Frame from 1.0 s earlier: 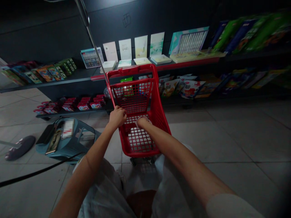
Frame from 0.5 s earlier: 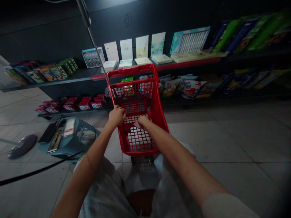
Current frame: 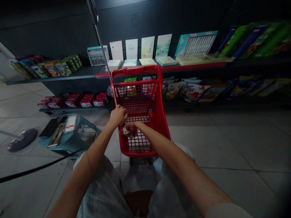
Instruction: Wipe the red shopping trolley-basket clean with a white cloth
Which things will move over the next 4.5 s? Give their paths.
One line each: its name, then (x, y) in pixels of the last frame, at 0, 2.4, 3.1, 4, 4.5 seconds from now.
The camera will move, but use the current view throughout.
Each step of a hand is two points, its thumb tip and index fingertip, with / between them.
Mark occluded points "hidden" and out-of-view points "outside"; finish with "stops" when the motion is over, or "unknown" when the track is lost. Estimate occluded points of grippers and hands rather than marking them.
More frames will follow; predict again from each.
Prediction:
white cloth: (126, 130) hidden (140, 141) (147, 138) (146, 138)
left hand: (127, 113)/(128, 114) (126, 111)/(127, 109) (126, 110)/(127, 109) (125, 108)/(127, 108) (149, 141)/(142, 143)

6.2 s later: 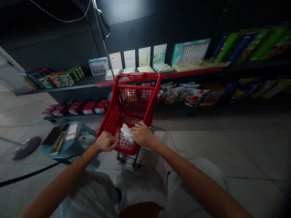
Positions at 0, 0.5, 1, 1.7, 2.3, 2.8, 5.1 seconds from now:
red shopping trolley: (130, 116) (138, 113) (149, 111) (146, 111) (146, 111) (146, 111) (151, 108)
white cloth: (127, 133) (124, 129) (129, 127) (150, 110) (186, 96) (136, 120) (128, 121)
left hand: (118, 142)/(112, 146) (114, 127)/(109, 133) (128, 139)/(126, 141) (128, 142)/(122, 142) (116, 135)/(113, 137) (118, 135)/(115, 137) (125, 129)/(123, 122)
right hand: (131, 135)/(133, 136) (127, 133)/(129, 133) (132, 133)/(132, 131) (154, 115)/(154, 115) (179, 106)/(181, 100) (137, 129)/(135, 120) (129, 119)/(133, 120)

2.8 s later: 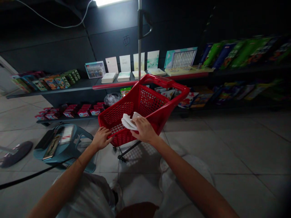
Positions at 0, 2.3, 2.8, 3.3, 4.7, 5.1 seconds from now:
red shopping trolley: (140, 113) (145, 110) (148, 111) (146, 113) (139, 109) (138, 108)
white cloth: (130, 121) (123, 122) hidden hidden (152, 102) (150, 102)
left hand: (113, 137)/(111, 138) (120, 131)/(118, 124) (121, 129)/(118, 122) (119, 129)/(116, 124) (116, 123)/(115, 122) (115, 122)/(114, 121)
right hand: (132, 130)/(130, 121) (125, 121)/(128, 122) (113, 122)/(115, 124) unknown

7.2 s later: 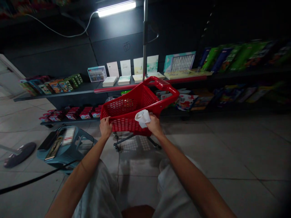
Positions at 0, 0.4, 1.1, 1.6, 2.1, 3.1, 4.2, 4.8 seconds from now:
white cloth: (143, 118) (144, 116) (145, 117) (144, 120) (134, 125) (149, 124) (125, 125) (120, 126)
left hand: (112, 122)/(110, 117) (114, 122)/(109, 115) (111, 124)/(103, 118) (111, 125)/(104, 119) (111, 125)/(104, 119) (111, 126)/(106, 119) stops
right hand: (146, 122)/(145, 117) (147, 118)/(148, 113) (146, 119)/(148, 114) (142, 122)/(145, 119) (132, 126)/(135, 124) (148, 123)/(150, 122) (123, 126)/(124, 124) (117, 128)/(117, 127)

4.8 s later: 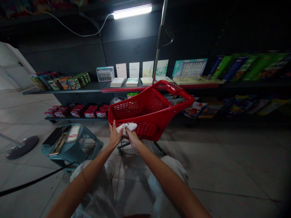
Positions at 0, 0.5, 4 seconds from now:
white cloth: (127, 127) (123, 127) (130, 132)
right hand: (124, 129)/(124, 128) (122, 130)/(121, 131) (127, 136)/(129, 134)

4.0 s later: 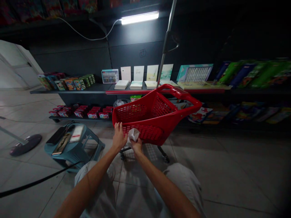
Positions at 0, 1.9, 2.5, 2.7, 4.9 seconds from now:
red shopping trolley: (151, 117) (148, 116) (145, 117) (146, 117) (140, 116)
white cloth: (133, 135) (138, 119) (160, 115) (161, 115) (164, 119)
left hand: (125, 133)/(122, 122) (134, 122)/(135, 116) (155, 118)/(156, 113) (155, 119)/(156, 114) (159, 129)/(161, 118)
right hand: (130, 138)/(132, 137) (181, 111)/(171, 113) (174, 116)/(166, 116) unknown

